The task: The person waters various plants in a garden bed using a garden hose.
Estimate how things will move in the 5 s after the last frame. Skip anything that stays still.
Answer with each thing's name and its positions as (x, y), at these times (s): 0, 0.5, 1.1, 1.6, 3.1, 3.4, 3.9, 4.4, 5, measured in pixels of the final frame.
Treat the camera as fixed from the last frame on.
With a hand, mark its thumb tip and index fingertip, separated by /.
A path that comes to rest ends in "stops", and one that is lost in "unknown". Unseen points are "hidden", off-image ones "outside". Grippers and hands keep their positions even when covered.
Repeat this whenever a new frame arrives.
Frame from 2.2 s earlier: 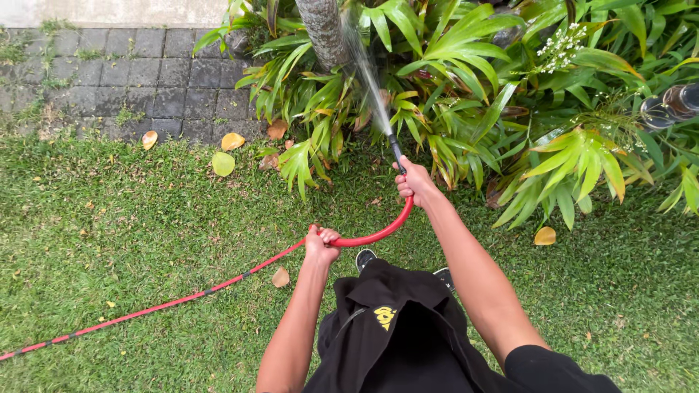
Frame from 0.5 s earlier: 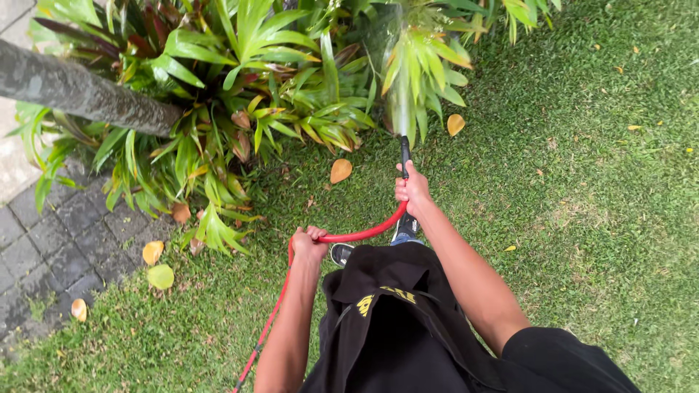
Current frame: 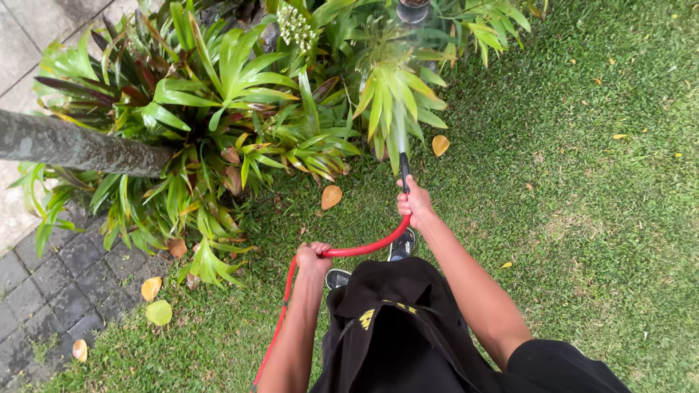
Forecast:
red garden hose with black nozzle: (374, 247) (384, 237) (387, 209) (387, 214) (326, 274) (311, 282) (327, 283) (327, 289) (323, 303)
left hand: (304, 242)/(310, 246) (318, 240)/(323, 243) (317, 228)/(323, 230) (320, 237)/(325, 237) (262, 276)/(267, 280) (253, 293)/(258, 295) (262, 292)/(268, 293) (262, 296)/(268, 297) (259, 324)/(264, 325)
right hand: (411, 177)/(399, 181) (409, 155)/(398, 162) (415, 116)/(399, 122) (408, 127)/(396, 134) (327, 199)/(321, 207) (282, 209)/(281, 220) (324, 213)/(318, 223) (324, 222)/(318, 234) (303, 244)/(302, 258)

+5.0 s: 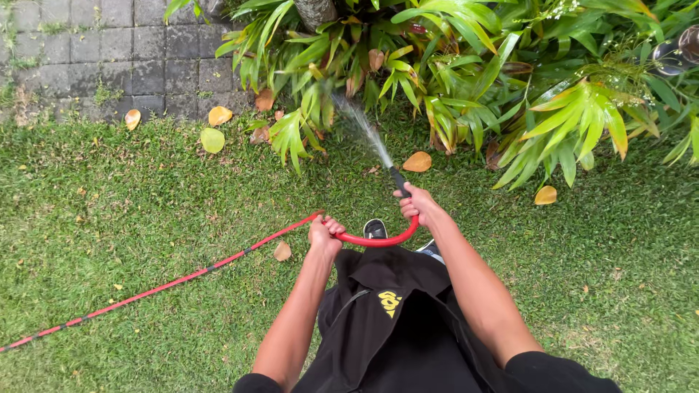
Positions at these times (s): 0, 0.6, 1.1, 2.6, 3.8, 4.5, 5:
red garden hose with black nozzle: (384, 242) (386, 215) (404, 223) (568, 282) outside outside outside
left hand: (319, 215)/(325, 220) (319, 198)/(325, 205) (335, 183)/(339, 191) (510, 224)/(512, 226) outside outside outside
right hand: (407, 183)/(395, 193) (414, 130)/(400, 138) (454, 162)/(437, 165) (682, 268)/(655, 257) outside outside outside

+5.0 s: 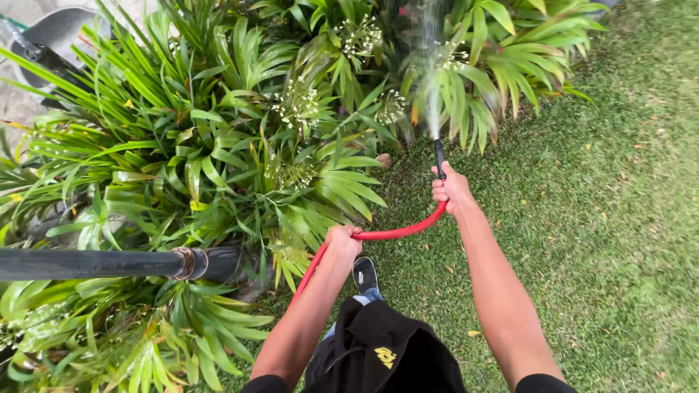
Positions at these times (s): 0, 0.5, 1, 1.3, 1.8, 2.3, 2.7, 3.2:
red garden hose with black nozzle: (404, 231) (354, 222) (366, 221) (372, 229) (370, 253) (359, 285) (350, 301) (369, 315)
left hand: (344, 225)/(340, 226) (300, 237)/(296, 239) (308, 263)/(314, 260) (314, 276)/(323, 274) (310, 298)/(319, 297) (303, 329)/(310, 328) (298, 341)/(305, 342) (305, 344)/(313, 346)
right hand: (445, 160)/(433, 167) (362, 141)/(356, 149) (352, 144)/(346, 153) (346, 154)/(342, 163) (339, 185)/(337, 195) (334, 208)/(331, 217) (308, 231)/(308, 241) (359, 239)/(354, 249)

